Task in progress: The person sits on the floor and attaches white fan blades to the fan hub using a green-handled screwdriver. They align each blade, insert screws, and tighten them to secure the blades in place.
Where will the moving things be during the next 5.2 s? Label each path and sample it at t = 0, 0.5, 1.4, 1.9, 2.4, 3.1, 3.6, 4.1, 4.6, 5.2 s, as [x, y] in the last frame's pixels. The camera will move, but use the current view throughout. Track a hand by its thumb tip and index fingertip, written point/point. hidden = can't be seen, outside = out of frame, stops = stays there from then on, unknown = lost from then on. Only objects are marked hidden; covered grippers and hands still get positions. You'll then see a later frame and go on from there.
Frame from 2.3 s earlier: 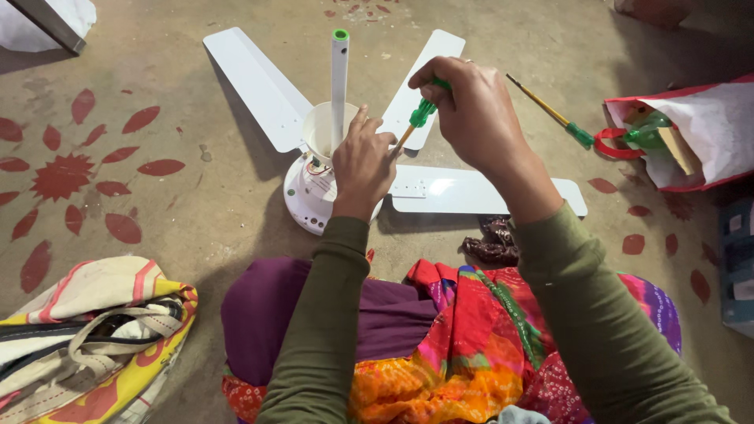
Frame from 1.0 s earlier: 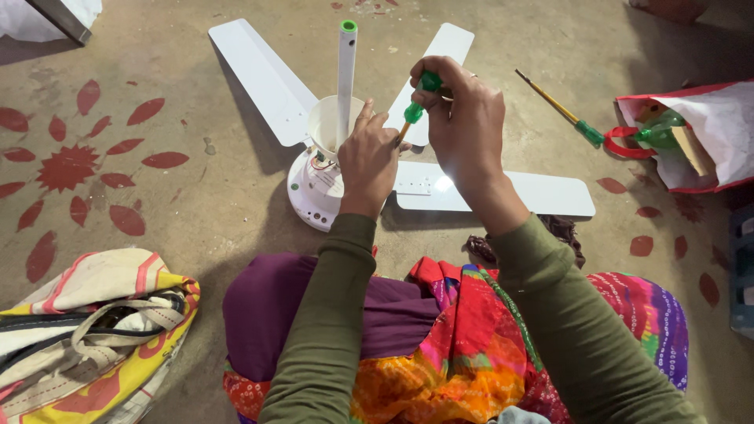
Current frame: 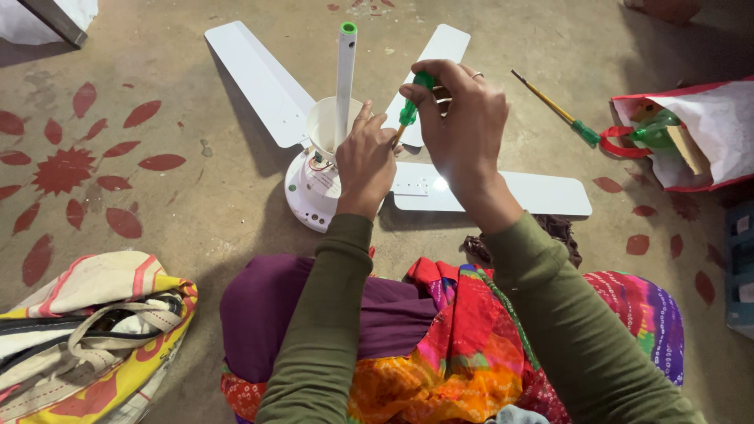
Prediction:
green-handled screwdriver with yellow shaft: [408, 114] [406, 115] [403, 113] [405, 113] [434, 113] [513, 102] [514, 180] [521, 177] [522, 176] [535, 178]
white fan blade: [512, 192] [512, 192] [512, 192] [512, 192] [512, 192] [512, 192] [512, 192] [512, 192] [559, 160] [538, 191]
left hand: [395, 143]/[394, 145] [394, 144]/[394, 144] [391, 144]/[394, 139] [393, 146]/[388, 125] [383, 146]/[391, 132] [401, 151]/[394, 144] [441, 166]/[441, 153] [491, 183]/[483, 176] [472, 184]/[452, 167] [459, 203]/[446, 182]
right hand: [408, 82]/[416, 72] [418, 90]/[404, 70] [415, 91]/[406, 75] [418, 91]/[412, 74] [459, 88]/[452, 76] [574, 50]/[574, 40] [581, 146]/[571, 148] [572, 141]/[562, 147] [573, 142]/[564, 149] [590, 141]/[580, 146]

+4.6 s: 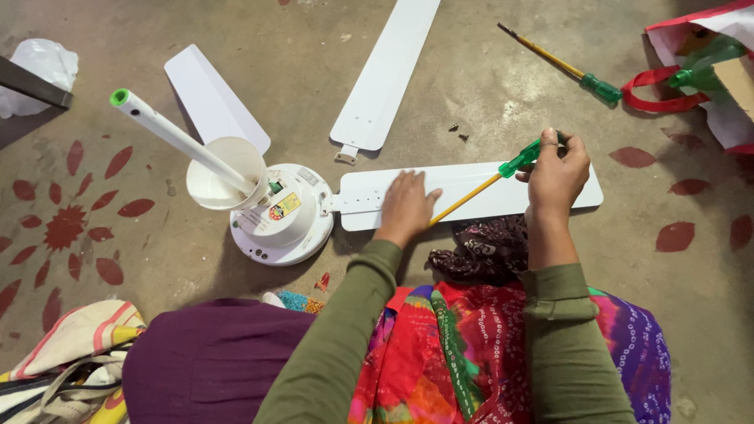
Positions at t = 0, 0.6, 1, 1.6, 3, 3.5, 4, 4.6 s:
green-handled screwdriver with yellow shaft: [489, 181] [505, 183] [517, 180] [526, 171] [502, 166] [430, 215] [404, 254] [389, 287]
white fan blade: [469, 192] [465, 233] [463, 233] [464, 213] [470, 214] [470, 214] [470, 214] [472, 220]
small dark screw: [454, 127] [454, 127] [454, 127] [454, 127] [372, 174] [310, 213] hidden hidden
left hand: [443, 191]/[422, 172] [425, 218]/[409, 195] [419, 271]/[416, 208] [411, 245]/[422, 197] [373, 176]/[376, 170] [312, 219]/[316, 211] [325, 207]/[323, 204] [328, 211]/[329, 204]
right hand: [549, 128]/[544, 137] [573, 124]/[564, 131] [594, 119]/[582, 126] [625, 120]/[609, 126] [603, 132]/[587, 133] [498, 169]/[491, 163] [455, 217]/[463, 221] [403, 254]/[387, 231]

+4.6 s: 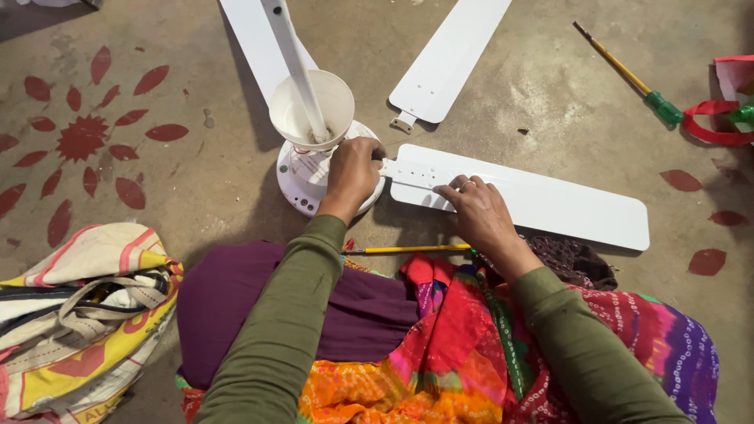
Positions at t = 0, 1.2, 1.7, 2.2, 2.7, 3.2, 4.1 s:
green-handled screwdriver with yellow shaft: [430, 249] [430, 249] [430, 249] [430, 249] [430, 249] [454, 245] [465, 184]
white fan blade: [516, 198] [516, 174] [518, 173] [518, 173] [519, 173] [519, 171] [501, 165]
left hand: [381, 162]/[383, 155] [370, 164]/[384, 161] [369, 168]/[382, 163] [368, 168]/[379, 169] [371, 168]/[386, 165] [437, 240]/[435, 234] [432, 194]/[434, 192]
right hand: [451, 218]/[439, 192] [467, 197]/[449, 191] [464, 199]/[451, 190] [462, 200]/[450, 191] [458, 197]/[455, 190] [462, 195]/[460, 182] [521, 137]/[524, 115]

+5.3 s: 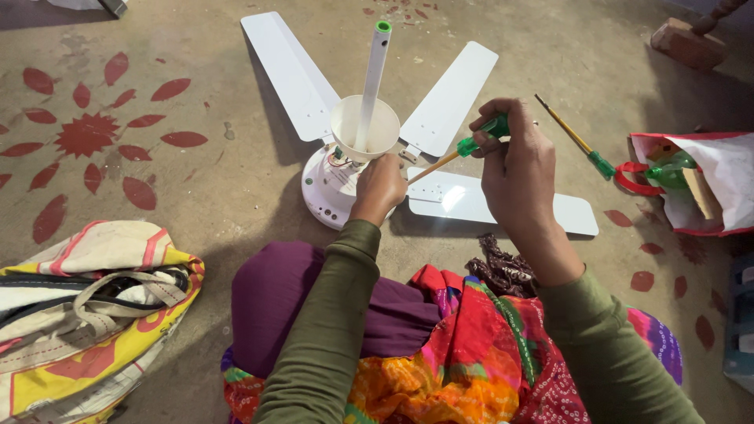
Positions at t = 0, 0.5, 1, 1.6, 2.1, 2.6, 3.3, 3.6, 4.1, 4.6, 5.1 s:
green-handled screwdriver with yellow shaft: [456, 153] [457, 154] [456, 153] [464, 152] [488, 163] [539, 173] [563, 160] [552, 158] [543, 160] [531, 162] [527, 165]
left hand: [399, 181]/[400, 166] [399, 183]/[401, 168] [390, 188]/[393, 185] [395, 179]/[399, 182] [397, 182]/[407, 179] [407, 208]/[408, 194] [388, 182]/[401, 169] [391, 182]/[402, 169] [389, 183]/[397, 178] [390, 181]/[400, 150] [387, 183]/[398, 154]
right hand: [484, 129]/[487, 115] [484, 128]/[490, 113] [483, 129]/[486, 115] [489, 133]/[491, 118] [507, 148]/[514, 130] [580, 152]/[592, 137] [603, 149]/[616, 141] [585, 150]/[599, 140] [573, 152]/[584, 142] [556, 155]/[567, 144] [549, 159]/[560, 148]

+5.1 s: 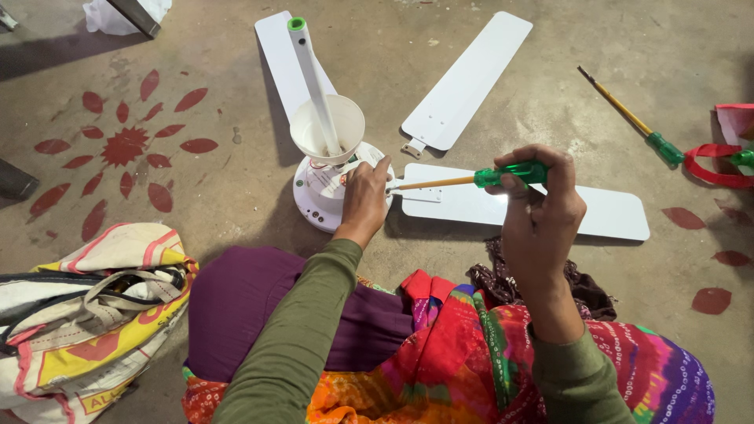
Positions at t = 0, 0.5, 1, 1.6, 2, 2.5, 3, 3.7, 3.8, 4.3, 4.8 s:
green-handled screwdriver with yellow shaft: [468, 180] [466, 180] [446, 182] [374, 135] [377, 122] [375, 131] [382, 131] [378, 130] [376, 133] [378, 134] [369, 138]
left hand: [377, 188]/[387, 157] [378, 187]/[387, 158] [377, 182]/[389, 161] [392, 157]/[385, 128] [387, 138]/[384, 123] [382, 143]/[386, 142] [400, 147]/[386, 150] [398, 146]/[388, 144] [395, 143]/[386, 140] [403, 150]/[390, 136] [398, 144]/[391, 125]
right hand: [509, 168]/[520, 155] [506, 168]/[516, 155] [480, 175]/[484, 158] [363, 93]/[357, 67] [366, 60]/[383, 59] [361, 82]/[373, 76] [375, 85]/[380, 81] [367, 99]/[382, 90] [366, 103]/[387, 99] [379, 94]/[376, 85] [359, 104]/[350, 79]

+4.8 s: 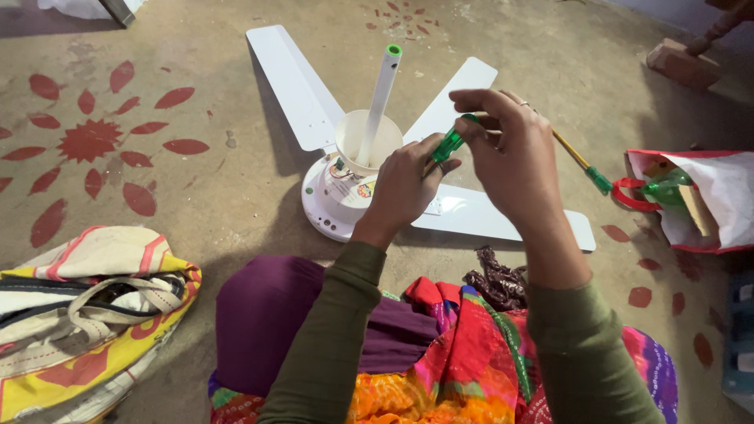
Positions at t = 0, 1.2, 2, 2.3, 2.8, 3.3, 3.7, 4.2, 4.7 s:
left hand: [452, 162]/[446, 145] [464, 166]/[445, 149] [462, 170]/[448, 145] [453, 165]/[450, 148] [458, 169]/[459, 132] [456, 166]/[453, 150] stops
right hand: [459, 123]/[454, 101] [461, 125]/[466, 118] [461, 132]/[476, 125] [447, 128]/[476, 133] [472, 123]/[479, 117] [472, 134]/[467, 114] [465, 127]/[482, 125] [471, 135]/[471, 117] [461, 133]/[474, 116]

